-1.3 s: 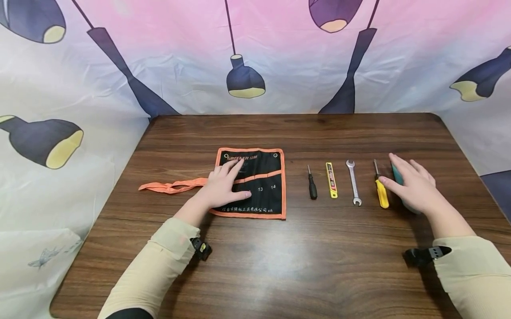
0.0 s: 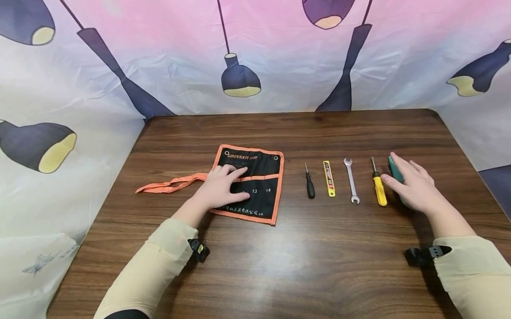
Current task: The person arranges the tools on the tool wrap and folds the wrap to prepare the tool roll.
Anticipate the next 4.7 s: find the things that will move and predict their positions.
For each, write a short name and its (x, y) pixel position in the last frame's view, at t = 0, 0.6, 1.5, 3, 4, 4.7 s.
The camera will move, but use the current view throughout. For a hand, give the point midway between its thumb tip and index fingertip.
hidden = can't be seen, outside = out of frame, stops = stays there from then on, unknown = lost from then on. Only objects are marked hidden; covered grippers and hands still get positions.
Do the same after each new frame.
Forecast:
left hand: (241, 181) (242, 186) (231, 184) stops

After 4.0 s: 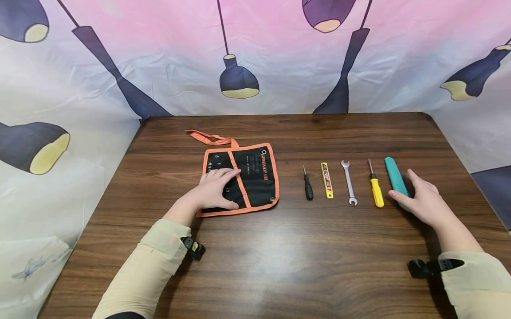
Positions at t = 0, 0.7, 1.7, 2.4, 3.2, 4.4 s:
teal utility knife: (398, 181) (399, 181) (400, 179) (396, 169) (366, 161) (316, 175)
left hand: (233, 188) (233, 187) (234, 190) (237, 198) (240, 202) (241, 207)
right hand: (396, 179) (395, 183) (399, 185) (396, 175) (366, 166) (315, 180)

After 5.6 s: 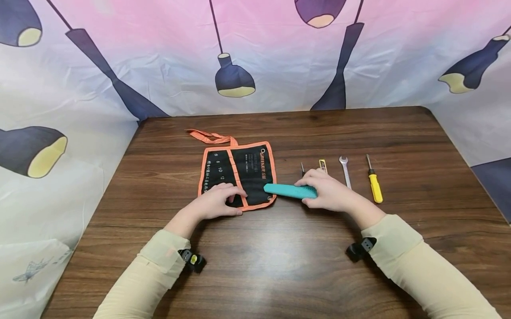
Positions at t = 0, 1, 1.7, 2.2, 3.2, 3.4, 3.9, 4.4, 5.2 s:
teal utility knife: (294, 191) (275, 200) (266, 200) (264, 199) (264, 199) (264, 199) (262, 199) (256, 199) (252, 200)
small black screwdriver: (303, 173) (303, 173) (303, 173) (303, 173) (309, 171) (309, 172) (314, 181) stops
right hand: (293, 193) (273, 201) (261, 201) (256, 201) (275, 198) (275, 198) (273, 198) (265, 199) (254, 199)

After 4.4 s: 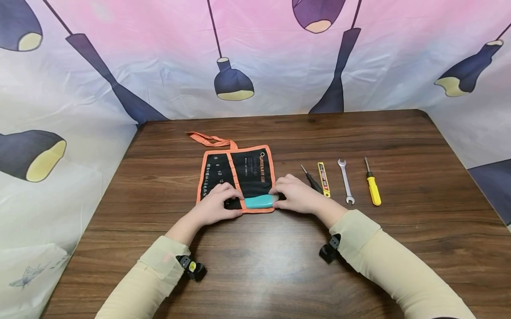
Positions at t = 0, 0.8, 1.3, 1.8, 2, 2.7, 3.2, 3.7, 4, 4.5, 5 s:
right hand: (265, 201) (253, 202) (252, 202) (256, 202) (256, 202) (249, 202) stops

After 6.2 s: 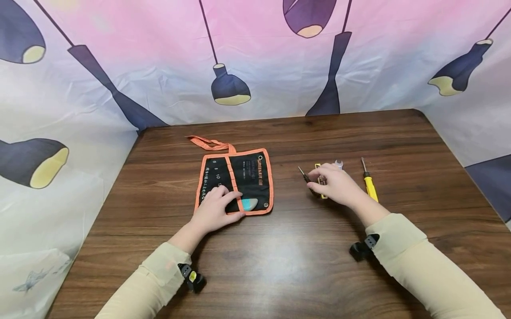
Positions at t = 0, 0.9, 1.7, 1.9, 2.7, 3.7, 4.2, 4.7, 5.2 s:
yellow-handled screwdriver: (369, 183) (369, 183) (372, 185) (372, 185) (374, 182) (362, 176) (349, 174) (335, 171) (320, 167)
right hand: (303, 181) (349, 178) (358, 185) (362, 186) (372, 188) (362, 180) (349, 177) (335, 174) (321, 171)

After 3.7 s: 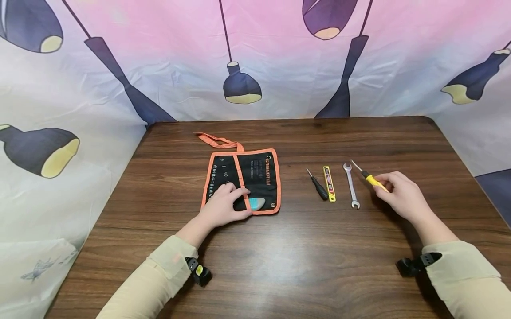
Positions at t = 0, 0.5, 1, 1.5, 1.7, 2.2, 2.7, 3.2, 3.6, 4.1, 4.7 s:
yellow-handled screwdriver: (372, 180) (360, 177) (345, 174) (330, 169) (324, 170) (308, 177) (290, 186) (278, 192) (271, 192) (268, 192) (265, 192)
right hand: (372, 185) (359, 181) (345, 178) (331, 173) (323, 174) (306, 179) (289, 188) (277, 193) (270, 193) (265, 192) (262, 192)

